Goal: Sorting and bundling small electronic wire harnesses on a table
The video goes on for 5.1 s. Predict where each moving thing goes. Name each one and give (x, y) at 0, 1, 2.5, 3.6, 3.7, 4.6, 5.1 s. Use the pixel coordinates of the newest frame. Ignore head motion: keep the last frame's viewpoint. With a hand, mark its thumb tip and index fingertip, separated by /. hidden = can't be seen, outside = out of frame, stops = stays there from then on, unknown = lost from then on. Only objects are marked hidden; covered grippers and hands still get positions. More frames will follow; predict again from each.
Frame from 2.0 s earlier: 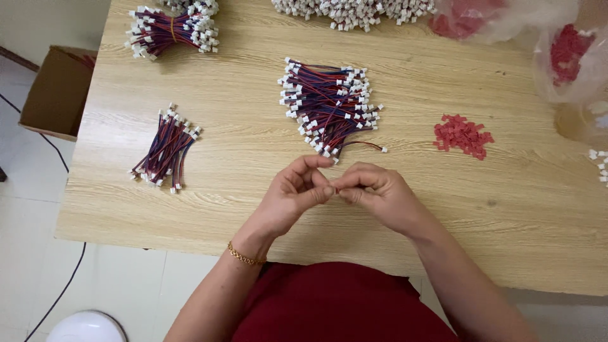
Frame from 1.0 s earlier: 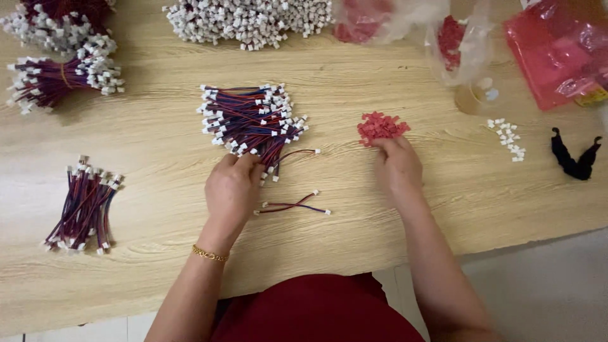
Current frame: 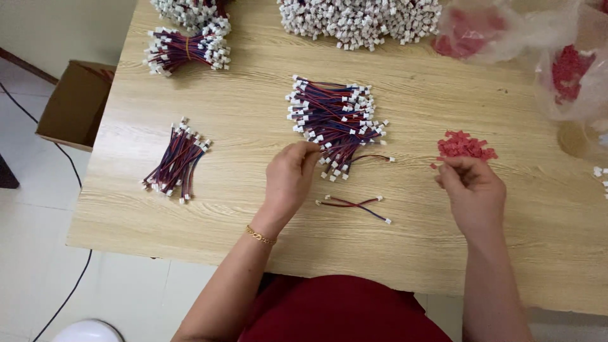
red and blue wire harness: hidden (350, 177) (362, 193) (372, 220) (362, 206) (350, 197) (350, 197)
left hand: (318, 154)/(318, 150) (328, 172)/(325, 166) (330, 184)/(327, 176) (347, 208)/(344, 196) (338, 197)/(337, 187) (301, 97)/(304, 87) (296, 91)/(299, 84)
right hand: (443, 167)/(446, 162) (338, 176)/(334, 168) (338, 194)/(338, 185) (350, 218)/(352, 211) (397, 192)/(397, 185) (450, 170)/(457, 169) (447, 173)/(448, 164)

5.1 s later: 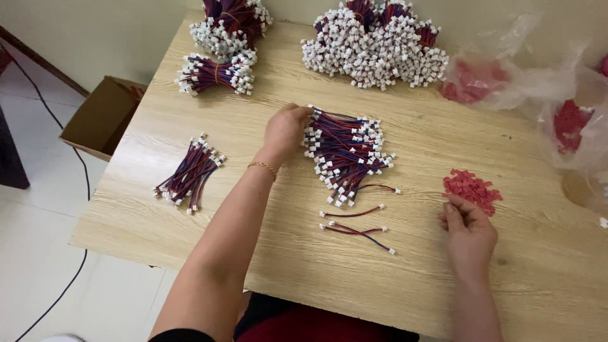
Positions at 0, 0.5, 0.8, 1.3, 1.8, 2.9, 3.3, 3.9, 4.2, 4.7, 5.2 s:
red and blue wire harness: hidden (336, 119) (332, 130) (371, 208) (369, 215) (359, 234) stops
red and blue wire harness: (373, 185) (373, 185) (373, 185) (373, 185) (373, 185) (373, 185) (351, 173) (371, 195) (371, 197) (367, 188) (368, 203)
left hand: (309, 118)/(313, 112) (310, 123)/(309, 117) (305, 136)/(306, 129) (346, 202)/(347, 194) (347, 210)/(342, 195) (335, 176)/(338, 169) (325, 154)/(327, 150) (338, 197)/(344, 194) (337, 194)/(338, 188) (332, 191)/(332, 187) (339, 200)/(342, 194)
right hand: (451, 207)/(452, 199) (432, 201)/(440, 193) (412, 198)/(419, 189) (353, 205)/(353, 198) (353, 217)/(352, 205) (367, 230)/(354, 226) (361, 180)/(364, 175) (385, 202)/(386, 200) (440, 198)/(445, 189) (447, 183)/(453, 184) (360, 224)/(364, 208)

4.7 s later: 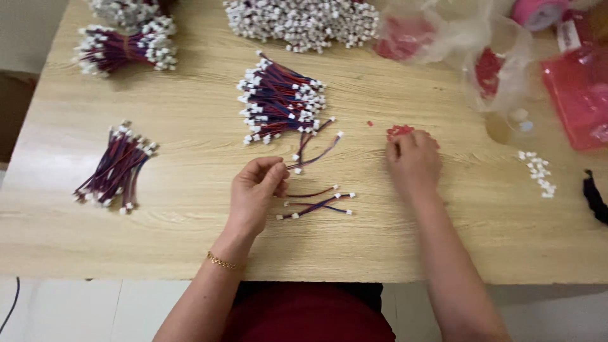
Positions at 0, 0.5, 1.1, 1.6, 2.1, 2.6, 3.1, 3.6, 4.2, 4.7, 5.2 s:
red and blue wire harness: (316, 157) (314, 173) (311, 188) (314, 184) (315, 196) (316, 203) stops
red and blue wire harness: (313, 135) (313, 135) (313, 135) (313, 135) (313, 135) (313, 135) (317, 143) (311, 164) (333, 157) (324, 168) (326, 176)
left hand: (281, 166)/(281, 162) (289, 174)/(292, 167) (292, 182)/(286, 167) (293, 178)/(287, 162) (300, 203)/(294, 181) (292, 160)/(291, 151) (289, 156)/(288, 146) (284, 163)/(287, 156) (293, 168)/(286, 153) (297, 172)/(288, 156) (299, 176)/(294, 157)
right hand: (392, 142)/(397, 142) (312, 193)/(314, 177) (294, 189)/(289, 177) (296, 183)/(295, 174) (299, 202)/(297, 198) (372, 131)/(376, 125) (373, 123)/(376, 123) (327, 162)/(324, 156) (299, 175)/(300, 165) (302, 175)/(303, 168) (301, 180)/(303, 174)

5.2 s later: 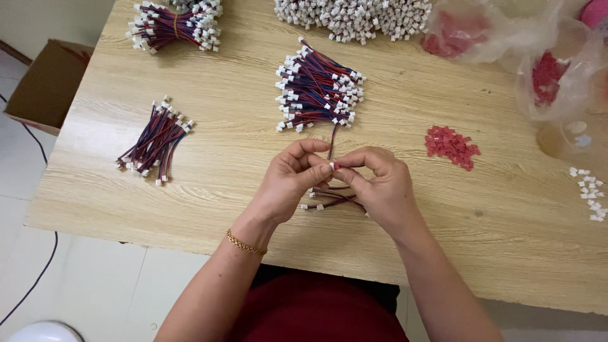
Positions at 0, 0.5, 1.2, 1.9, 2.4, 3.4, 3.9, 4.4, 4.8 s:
red and blue wire harness: (359, 169) (353, 180) (347, 188) stops
red and blue wire harness: (333, 135) (333, 135) (333, 135) (325, 129) (329, 134) (356, 155) (358, 159) (359, 166) (359, 167)
left hand: (331, 166)/(327, 147) (332, 184)/(330, 162) (319, 182)/(316, 179) (311, 133)/(308, 132) (310, 116)/(309, 122) (325, 151)/(328, 143) (327, 153)/(328, 146) (330, 160)/(326, 143) (330, 162)/(327, 144)
right hand: (334, 171)/(336, 164) (337, 180)/(333, 176) (421, 156)/(423, 149) (432, 158)/(438, 156) (427, 155)/(431, 151) (341, 152)/(339, 149) (347, 158)/(352, 148) (338, 164)/(336, 154) (337, 166)/(339, 154)

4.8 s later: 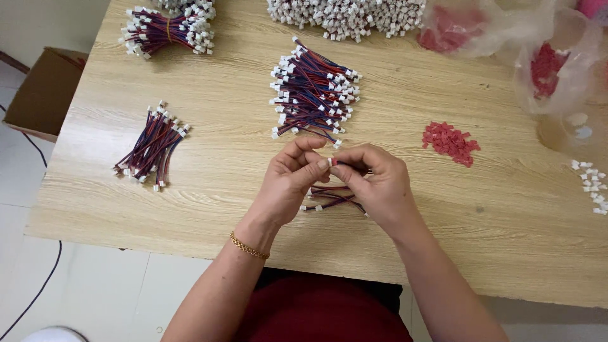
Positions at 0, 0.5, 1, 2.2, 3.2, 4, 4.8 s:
red and blue wire harness: (355, 166) (350, 181) (340, 186) stops
red and blue wire harness: hidden hidden hidden (310, 114) (358, 162) (346, 174) (337, 172)
left hand: (326, 162)/(322, 144) (327, 183)/(327, 158) (313, 176)/(313, 169) (290, 121)/(289, 115) (332, 153)/(327, 142) (327, 181)/(327, 165) (289, 134)/(279, 128)
right hand: (333, 167)/(334, 155) (332, 183)/(332, 175) (415, 149)/(426, 144) (398, 150)/(402, 137) (335, 161)/(333, 149) (326, 179)/(324, 174) (419, 128)/(425, 117)

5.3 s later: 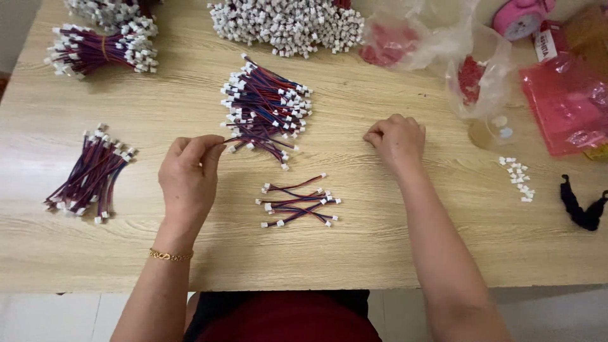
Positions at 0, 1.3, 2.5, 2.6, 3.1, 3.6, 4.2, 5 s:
red and blue wire harness: (258, 139) (272, 184) (291, 189) (293, 188) (287, 178) stops
red and blue wire harness: hidden hidden (339, 224) (339, 224) (340, 217) (334, 199) (310, 162) (298, 164)
left hand: (220, 144)/(220, 140) (271, 166)/(266, 149) (285, 183)/(284, 164) (282, 181)/(281, 164) (267, 183)/(269, 173) (319, 196)/(325, 182) (274, 162)/(274, 162) (261, 166)/(263, 158)
right hand: (367, 137)/(371, 134) (274, 172)/(269, 165) (284, 185)/(284, 178) (281, 184)/(280, 175) (338, 217)/(347, 215) (340, 212)/(348, 210) (375, 153)/(374, 140) (379, 133)/(382, 133)

